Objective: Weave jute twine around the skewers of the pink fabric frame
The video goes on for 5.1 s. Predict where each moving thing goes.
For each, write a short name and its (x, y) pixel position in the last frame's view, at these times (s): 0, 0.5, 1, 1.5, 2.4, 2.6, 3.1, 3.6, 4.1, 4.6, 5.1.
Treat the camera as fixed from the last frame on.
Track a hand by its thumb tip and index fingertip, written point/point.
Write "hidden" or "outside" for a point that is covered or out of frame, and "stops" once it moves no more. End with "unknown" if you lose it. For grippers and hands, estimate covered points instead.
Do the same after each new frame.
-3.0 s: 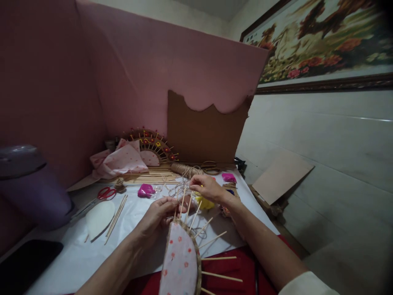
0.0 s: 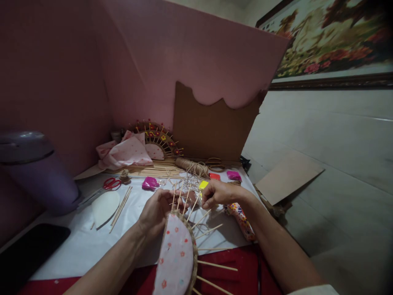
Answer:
pink fabric semicircle frame with skewers: (177, 254) (178, 254) (175, 258) (172, 257) (171, 255) (172, 255) (170, 253) (170, 249) (170, 248) (171, 240) (170, 236)
jute twine strand: (202, 206) (202, 206) (199, 203) (201, 196) (205, 194) (202, 206) (204, 203) (204, 207) (204, 200) (207, 203) (208, 199)
left hand: (174, 192)/(181, 193) (179, 189)/(183, 197) (188, 206)/(190, 196) (188, 203)/(189, 195) (183, 203)/(183, 191) (182, 203)/(183, 191) (180, 201)/(182, 192) (175, 198)/(177, 187) (175, 196)/(177, 186) (170, 193)/(171, 182) (167, 190)/(169, 179)
right hand: (205, 210)/(205, 208) (205, 209)/(205, 208) (202, 205)/(202, 207) (202, 198)/(203, 200) (211, 198)/(205, 199) (213, 207)/(202, 211) (206, 205)/(204, 205) (205, 209)/(206, 210) (203, 201)/(207, 203) (208, 205)/(209, 208) (209, 200)/(211, 202)

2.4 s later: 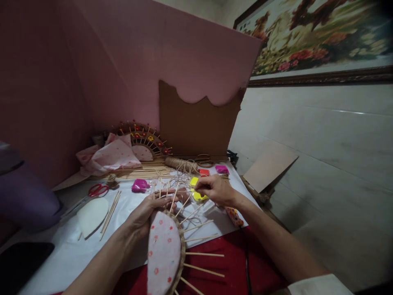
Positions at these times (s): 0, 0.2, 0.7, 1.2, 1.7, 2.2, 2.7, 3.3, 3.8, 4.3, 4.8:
pink fabric semicircle frame with skewers: (166, 252) (166, 252) (165, 250) (164, 247) (164, 246) (164, 238) (164, 235) (164, 236) (164, 229) (163, 231) (164, 232)
jute twine strand: (195, 190) (193, 201) (195, 198) (195, 203) (194, 196) (197, 198) (198, 194) (194, 194) (199, 195) (205, 197) (203, 194)
left hand: (174, 201)/(174, 190) (173, 201)/(173, 190) (171, 199)/(173, 190) (166, 197)/(168, 186) (166, 196)/(167, 185) (160, 193)/(161, 183) (157, 191)/(158, 180) (157, 190)/(158, 179) (153, 188)/(154, 178) (155, 189)/(156, 179) (156, 189)/(157, 180)
right hand: (201, 193)/(195, 195) (203, 201)/(193, 206) (197, 200)/(195, 201) (196, 205)/(197, 205) (194, 197)/(197, 198) (198, 200)/(200, 202) (198, 195)/(201, 197) (195, 195)/(198, 196) (199, 197)/(202, 199) (204, 199)/(208, 199) (202, 195)/(210, 195)

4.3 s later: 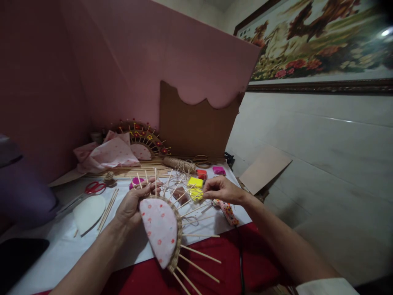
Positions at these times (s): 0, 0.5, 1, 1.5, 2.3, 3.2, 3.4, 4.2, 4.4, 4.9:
pink fabric semicircle frame with skewers: (161, 229) (161, 230) (160, 223) (159, 221) (158, 214) (153, 207) (153, 206) (150, 203) (151, 203) (153, 206)
jute twine strand: (203, 196) (201, 193) (204, 197) (199, 203) (202, 197) (201, 200) (202, 200) (204, 202) (204, 205) (201, 197)
left hand: (154, 187)/(155, 177) (154, 188)/(156, 178) (148, 186)/(149, 178) (146, 185)/(148, 175) (143, 184)/(143, 175) (136, 182)/(137, 173) (133, 183)/(136, 173) (130, 182)/(131, 174) (129, 181)/(130, 173) (134, 181)/(135, 171)
right hand: (202, 198)/(205, 198) (200, 194)/(207, 195) (204, 198)/(205, 199) (199, 205)/(201, 206) (201, 198)/(202, 203) (202, 201)/(201, 203) (202, 201)/(200, 202) (204, 205)/(202, 206) (204, 204)/(205, 208) (200, 197)/(202, 202)

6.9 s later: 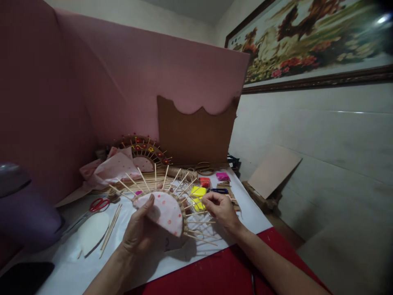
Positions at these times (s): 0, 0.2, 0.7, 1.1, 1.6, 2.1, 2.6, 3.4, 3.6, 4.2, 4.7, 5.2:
pink fabric semicircle frame with skewers: (163, 211) (162, 209) (159, 213) (156, 219) (154, 226) (153, 228) (152, 226) (156, 222) (155, 222) (156, 222) (156, 223) (152, 218)
jute twine strand: (203, 200) (202, 200) (199, 207) (198, 212) (197, 215) (198, 217) (198, 216) (199, 214) stops
left hand: (156, 197)/(160, 191) (169, 205)/(171, 198) (152, 198)/(151, 195) (140, 199)/(150, 195) (132, 200)/(149, 185) (133, 192)/(143, 186) (135, 194)/(145, 188) (134, 193)/(148, 179) (135, 192)/(148, 179) (136, 192)/(148, 179) (137, 192)/(149, 181) (132, 189)/(145, 179)
right hand: (202, 198)/(204, 204) (202, 198)/(203, 204) (199, 206)/(201, 212) (198, 211)/(201, 218) (198, 215)/(202, 223) (199, 219)/(203, 226) (198, 216)/(202, 225) (200, 213)/(204, 221) stops

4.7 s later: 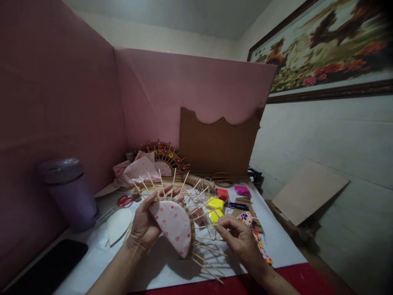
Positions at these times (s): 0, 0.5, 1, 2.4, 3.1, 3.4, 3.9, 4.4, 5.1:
pink fabric semicircle frame with skewers: (173, 225) (170, 220) (168, 220) (168, 220) (167, 217) (166, 217) (169, 222) (168, 225) (168, 226)
jute twine strand: (216, 227) (218, 225) (217, 225) (230, 221) (197, 246) stops
floral hot glue gun: (251, 227) (251, 227) (251, 227) (251, 227) (247, 226) (253, 215) (258, 201) (190, 193) (188, 187)
left hand: (159, 193)/(169, 184) (155, 190)/(166, 181) (152, 188)/(164, 183) (154, 191)/(163, 179) (156, 191)/(163, 179) (155, 190)/(163, 179) (157, 193)/(165, 180) (155, 190)/(165, 186) (152, 189)/(164, 180)
right hand: (218, 226)/(221, 236) (219, 224)/(221, 233) (219, 225)/(219, 232) (261, 209)/(259, 216) (250, 234)/(249, 214) (260, 227)/(258, 205) (249, 211)/(241, 211) (182, 203)/(192, 227) (181, 201)/(197, 217)

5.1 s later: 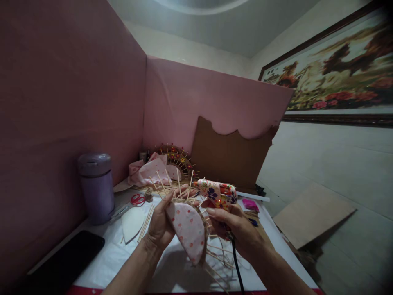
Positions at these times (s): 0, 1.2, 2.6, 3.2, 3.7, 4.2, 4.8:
floral hot glue gun: (218, 195) (212, 197) (210, 191) stops
right hand: (208, 207)/(223, 224) (201, 203)/(214, 224) (197, 194)/(206, 208) (196, 194)/(202, 206) (198, 195)/(208, 211) (198, 195)/(205, 208) (199, 195)/(210, 208)

